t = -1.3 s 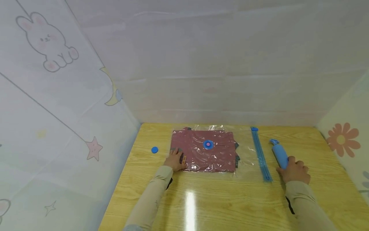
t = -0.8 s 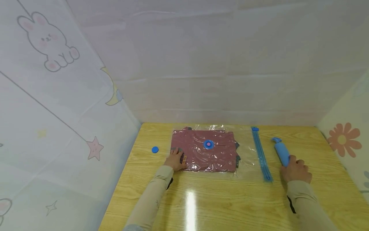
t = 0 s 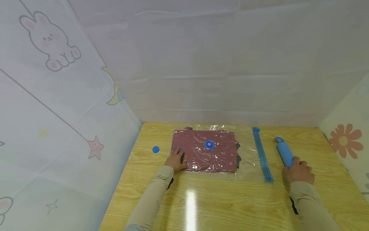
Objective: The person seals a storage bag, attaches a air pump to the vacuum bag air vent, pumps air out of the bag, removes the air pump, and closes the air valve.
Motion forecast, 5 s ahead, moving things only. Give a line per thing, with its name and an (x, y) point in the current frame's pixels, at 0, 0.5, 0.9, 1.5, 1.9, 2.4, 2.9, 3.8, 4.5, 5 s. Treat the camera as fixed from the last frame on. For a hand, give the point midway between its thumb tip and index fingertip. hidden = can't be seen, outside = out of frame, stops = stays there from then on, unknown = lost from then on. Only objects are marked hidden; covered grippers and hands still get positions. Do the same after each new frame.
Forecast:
round blue valve cap: (156, 150) (156, 150) (156, 150) (156, 150) (156, 150) (156, 150) (156, 150) (154, 149) (166, 147) (194, 143)
left hand: (190, 158) (190, 158) (190, 158) (190, 159) (189, 159) (189, 159) (169, 147) (163, 151) (170, 147) (198, 142)
right hand: (296, 163) (294, 161) (285, 158) (262, 163) (252, 164) (250, 167) stops

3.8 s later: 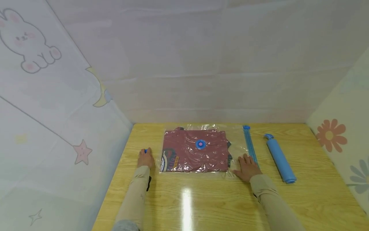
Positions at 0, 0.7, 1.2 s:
round blue valve cap: (145, 151) (157, 149) (185, 143)
left hand: (154, 152) (161, 148) (190, 142)

